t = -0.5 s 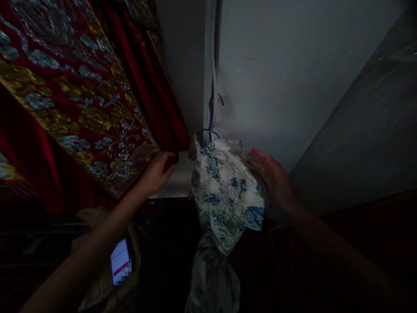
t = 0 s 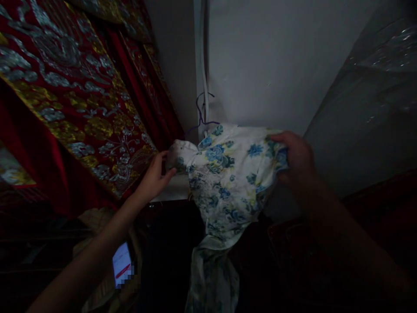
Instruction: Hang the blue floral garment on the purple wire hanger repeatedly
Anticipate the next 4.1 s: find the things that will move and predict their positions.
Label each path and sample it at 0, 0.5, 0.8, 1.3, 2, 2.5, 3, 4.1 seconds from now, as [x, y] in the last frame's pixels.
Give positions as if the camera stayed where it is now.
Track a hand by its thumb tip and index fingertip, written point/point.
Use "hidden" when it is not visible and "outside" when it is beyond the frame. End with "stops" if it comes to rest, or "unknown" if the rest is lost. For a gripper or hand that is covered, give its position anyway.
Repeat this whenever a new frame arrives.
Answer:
blue floral garment: [225, 191] [203, 243] [196, 248] [190, 266] [213, 200] [208, 219] [200, 214] [207, 201]
purple wire hanger: [203, 123] [167, 168] [164, 183] [173, 218] [221, 127] [213, 142] stops
left hand: [176, 171]/[171, 153] [174, 175]/[178, 167] [171, 174]/[167, 182] [198, 211]/[173, 235] [176, 203]/[183, 196] [187, 236]/[187, 228] [185, 250]/[185, 240] [220, 236]/[220, 243]

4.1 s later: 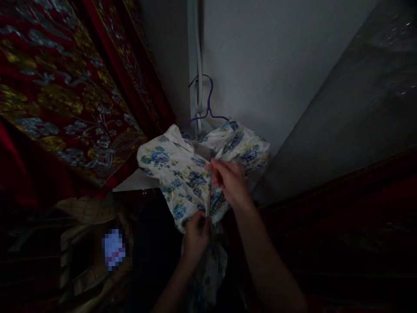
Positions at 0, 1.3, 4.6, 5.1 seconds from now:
blue floral garment: [199, 187] [204, 188] [215, 186] [224, 176]
purple wire hanger: [208, 118] [208, 118] [206, 117] [219, 99]
right hand: [210, 156]/[208, 170] [191, 202]/[196, 216] [291, 131]/[271, 140] unknown

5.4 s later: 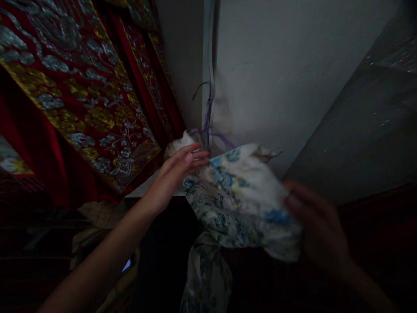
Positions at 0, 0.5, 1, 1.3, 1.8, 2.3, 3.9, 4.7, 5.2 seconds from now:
blue floral garment: [231, 204] [182, 246] [214, 189] [213, 200] [210, 192] [211, 189] [211, 191] [214, 198] [216, 227]
purple wire hanger: [208, 132] [169, 204] [200, 114] [208, 133] stops
left hand: [194, 153]/[205, 150] [171, 209]/[177, 213] [182, 183]/[186, 168] [204, 208]/[208, 184] [207, 219]/[212, 218] [206, 222]/[199, 203] [208, 149]/[209, 153] [185, 193]/[189, 197] [207, 194]/[214, 181]
right hand: [276, 198]/[272, 204] [230, 198]/[225, 190] [267, 120]/[260, 130] [277, 146]/[267, 155] [241, 209]/[238, 212] [211, 219]/[211, 228] [213, 158]/[212, 168] [212, 215]/[215, 229] [211, 207]/[207, 207]

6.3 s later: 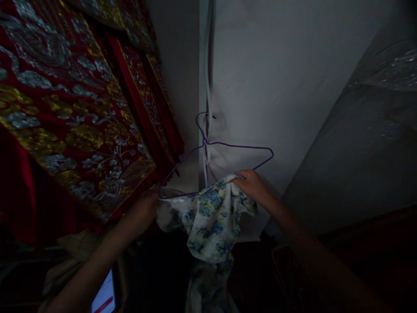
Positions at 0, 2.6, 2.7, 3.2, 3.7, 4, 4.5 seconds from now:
blue floral garment: [210, 226] [217, 217] [221, 207] [184, 290] [204, 224] [204, 209] [204, 216]
purple wire hanger: [210, 156] [208, 147] [202, 141] [163, 200] [233, 160] [213, 137] [216, 150]
left hand: [160, 200]/[171, 196] [149, 169]/[168, 174] [154, 166]/[168, 171] [185, 171]/[194, 183] unknown
right hand: [232, 179]/[234, 187] [277, 161]/[255, 163] [307, 149]/[261, 150] [209, 223]/[207, 184] [252, 197]/[258, 173] [247, 178]/[250, 147] [215, 252]/[208, 259]

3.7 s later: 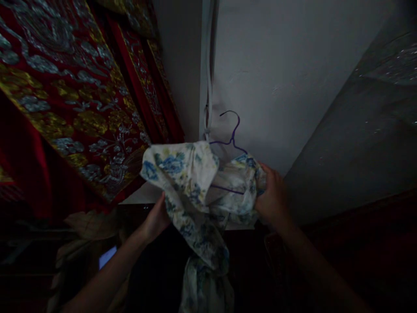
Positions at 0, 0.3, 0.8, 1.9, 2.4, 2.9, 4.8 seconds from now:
blue floral garment: [202, 209] [202, 195] [202, 202] [203, 202] [201, 202] [209, 202] [222, 265]
purple wire hanger: [231, 150] [212, 127] [214, 140] stops
right hand: [248, 185]/[254, 163] [244, 167]/[248, 137] [211, 232]/[204, 239] [211, 239]/[215, 256] [223, 199]/[224, 213] [222, 166]/[219, 178] [226, 262]/[222, 266]

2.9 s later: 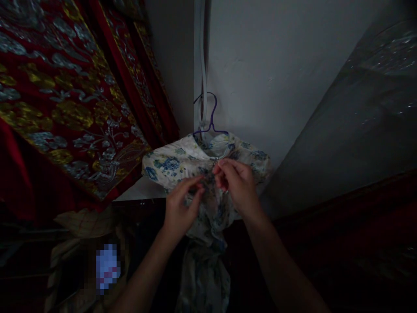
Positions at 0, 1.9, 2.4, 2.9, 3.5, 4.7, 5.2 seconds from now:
blue floral garment: [205, 196] [218, 256] [197, 211] [207, 208] [217, 197] [227, 181] [195, 259]
purple wire hanger: [211, 130] [211, 130] [211, 130] [211, 130] [219, 130] [240, 96] [183, 206]
left hand: [203, 191]/[207, 181] [206, 213]/[211, 224] [172, 205]/[178, 196] [166, 175]/[170, 173] [173, 153]/[179, 145] [157, 141]/[160, 130] [185, 232]/[197, 215]
right hand: [218, 159]/[215, 172] [223, 253]/[219, 257] [212, 158]/[207, 157] [244, 173]/[239, 177] [281, 156]/[282, 140] [275, 162]/[259, 156] [228, 209]/[221, 206]

